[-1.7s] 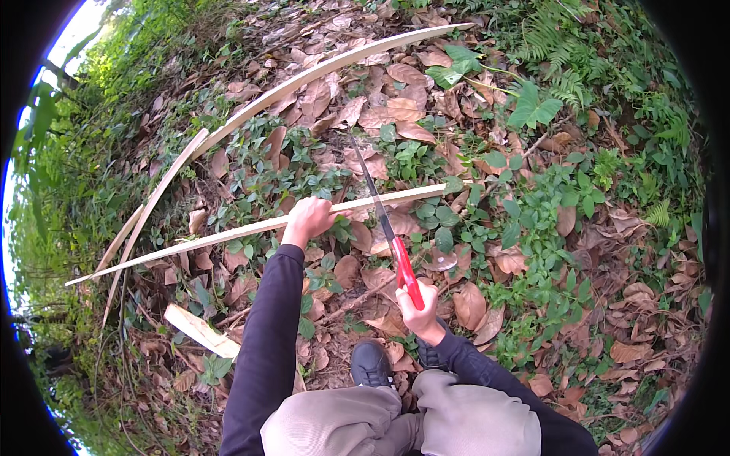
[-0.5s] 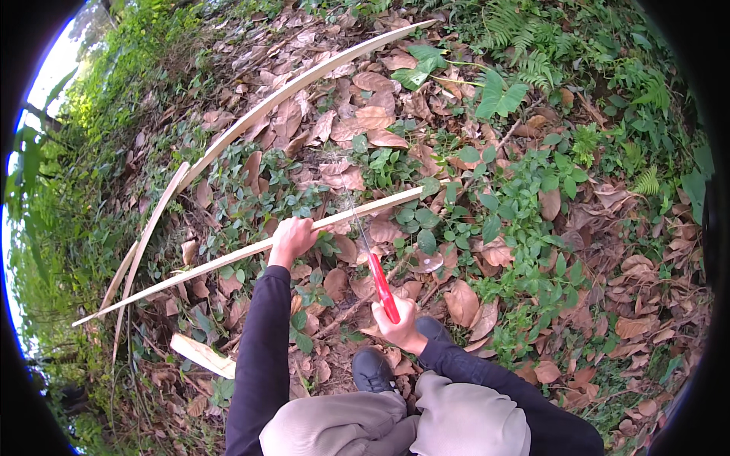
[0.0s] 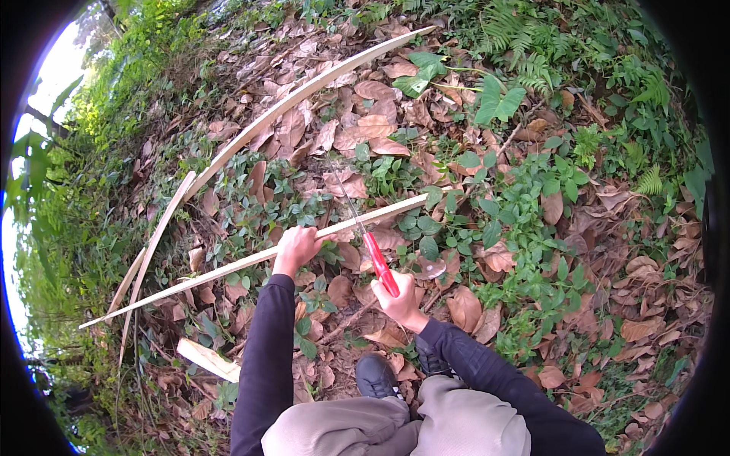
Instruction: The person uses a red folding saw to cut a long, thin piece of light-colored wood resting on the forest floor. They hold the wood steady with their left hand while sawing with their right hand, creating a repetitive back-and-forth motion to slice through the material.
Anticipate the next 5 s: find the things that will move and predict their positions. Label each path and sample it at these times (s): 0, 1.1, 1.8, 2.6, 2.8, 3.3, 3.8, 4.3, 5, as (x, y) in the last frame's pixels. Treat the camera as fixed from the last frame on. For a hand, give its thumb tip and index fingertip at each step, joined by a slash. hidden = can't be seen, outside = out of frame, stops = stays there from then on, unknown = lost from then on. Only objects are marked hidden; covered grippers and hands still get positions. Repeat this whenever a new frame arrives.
red-handled saw: (363, 228) (373, 252) (361, 224) (361, 229) (393, 283) (383, 272) (364, 231) (360, 225) (357, 219)
right hand: (375, 281)/(383, 288) (392, 307)/(397, 314) (378, 278)/(384, 288) (378, 283)/(385, 293) (408, 345)/(417, 350) (399, 332)/(408, 339) (375, 290)/(383, 298) (367, 280)/(374, 286) (364, 270)/(372, 279)

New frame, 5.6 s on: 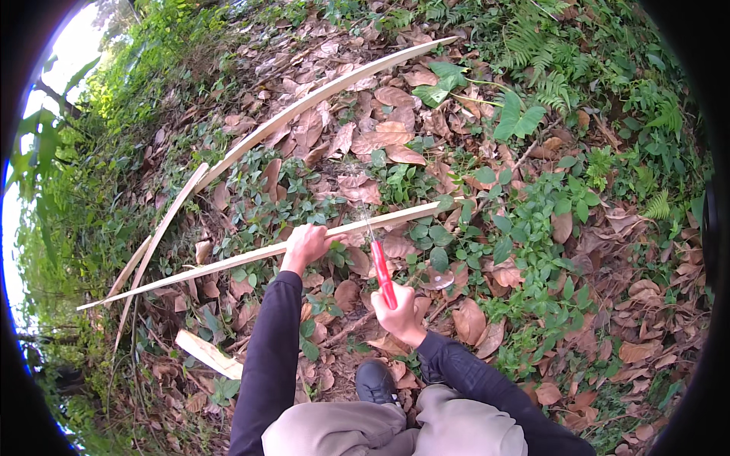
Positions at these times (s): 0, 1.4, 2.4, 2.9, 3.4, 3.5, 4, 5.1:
red-handled saw: (373, 237) (382, 255) (379, 237) (386, 283) (401, 280) (400, 277) (417, 256) (407, 249)
left hand: (332, 238)/(320, 239) (337, 237)/(320, 239) (336, 240)/(321, 240) (336, 236)/(321, 238) (339, 236)/(321, 239) (340, 236)/(321, 239) (361, 212)/(331, 225) (329, 227)/(305, 245)
right hand: (379, 296)/(385, 304) (396, 318)/(403, 327) (382, 300)/(388, 308) (398, 344)/(406, 350) (413, 342)/(420, 346) (411, 337)/(417, 342) (425, 326)/(431, 332) (428, 309)/(431, 314)

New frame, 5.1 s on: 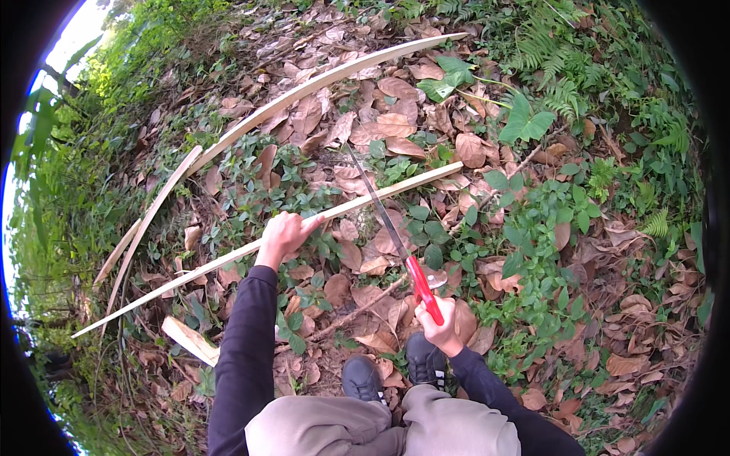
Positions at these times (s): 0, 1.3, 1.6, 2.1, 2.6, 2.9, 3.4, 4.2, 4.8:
red-handled saw: (400, 246) (395, 242) (410, 259) (415, 268) (391, 229) (393, 231) (412, 276) (402, 249) (425, 235)
left hand: (321, 218)/(294, 235) (306, 208)/(294, 231) (309, 211)/(295, 233) (309, 207)/(296, 229) (306, 206)/(294, 228) (310, 213)/(298, 235) (304, 201)/(292, 221) (305, 202)/(294, 223) (316, 205)/(306, 229)
right hand: (419, 309)/(421, 314) (413, 302)/(418, 308) (430, 319)/(435, 327) (432, 328)/(438, 333) (410, 289)/(414, 296) (414, 287)/(416, 293) (425, 334)/(431, 339) (415, 314)/(422, 322) (464, 302)/(466, 302)

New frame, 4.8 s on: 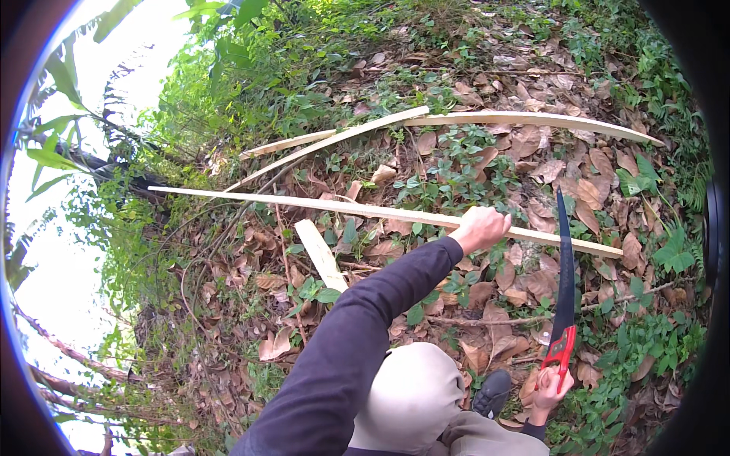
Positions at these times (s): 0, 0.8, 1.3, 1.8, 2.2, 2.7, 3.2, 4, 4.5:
red-handled saw: (566, 299) (570, 300) (579, 304) (561, 311) (537, 308) (547, 307) (530, 286) (531, 291) (525, 300)
long thin straight wood strip: (431, 219) (408, 232) (419, 238) (442, 227) (426, 229) (427, 231) (414, 220) stops
left hand: (510, 219)/(489, 232) (515, 224)/(492, 241) (529, 225)/(507, 243) (513, 226)/(486, 241) (489, 228)/(465, 240) (491, 234)/(463, 245) (478, 228)/(451, 235) (486, 234)/(454, 233) (485, 232)/(452, 232)
right hand: (555, 371)/(555, 372) (555, 371)/(553, 378) (561, 373)/(560, 378) (540, 376)/(536, 384) (514, 368)/(512, 373) (531, 367)/(528, 377) (515, 342)/(514, 351) (514, 347)/(512, 355) (503, 360)/(502, 368)

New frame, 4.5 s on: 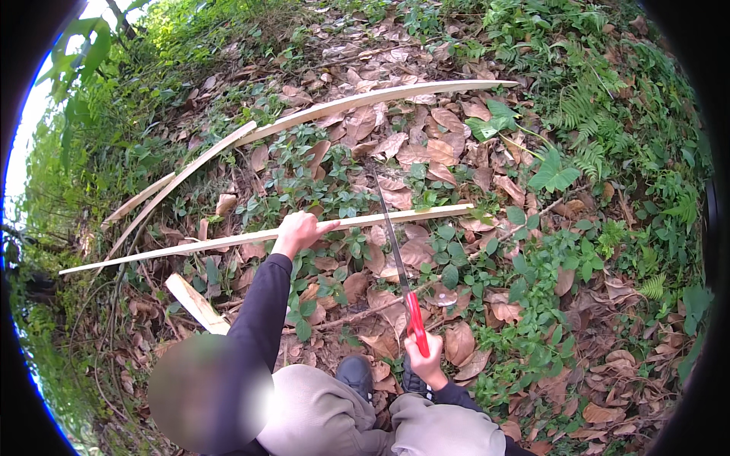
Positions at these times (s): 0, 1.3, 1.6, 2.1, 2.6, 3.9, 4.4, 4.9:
red-handled saw: (401, 275) (418, 290) (416, 277) (412, 279) (390, 211) (408, 277) (398, 234) (414, 284)
right hand: (407, 337)/(411, 344) (427, 352)/(432, 364) (426, 332)/(429, 340) (421, 340)/(427, 350) (397, 258)/(399, 267) (415, 338)/(420, 350) (406, 285)/(408, 293) (423, 346)/(429, 356)

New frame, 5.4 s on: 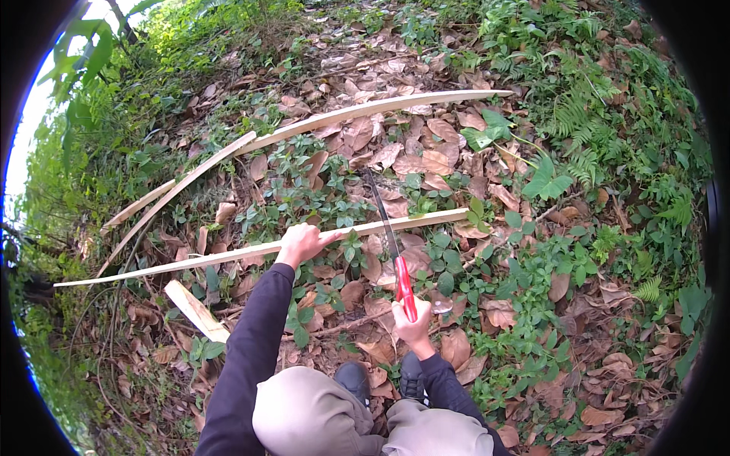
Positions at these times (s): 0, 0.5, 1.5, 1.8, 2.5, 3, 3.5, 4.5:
red-handled saw: (394, 249) (423, 310) (415, 299) (401, 254) (412, 298) (394, 239) (411, 291) (408, 284)
right hand: (397, 305)/(402, 315) (430, 375)/(437, 384) (424, 360)/(429, 370) (410, 315)/(416, 325) (420, 357)/(425, 366) (405, 288)/(410, 295) (418, 348)/(423, 357) (415, 340)/(421, 349)

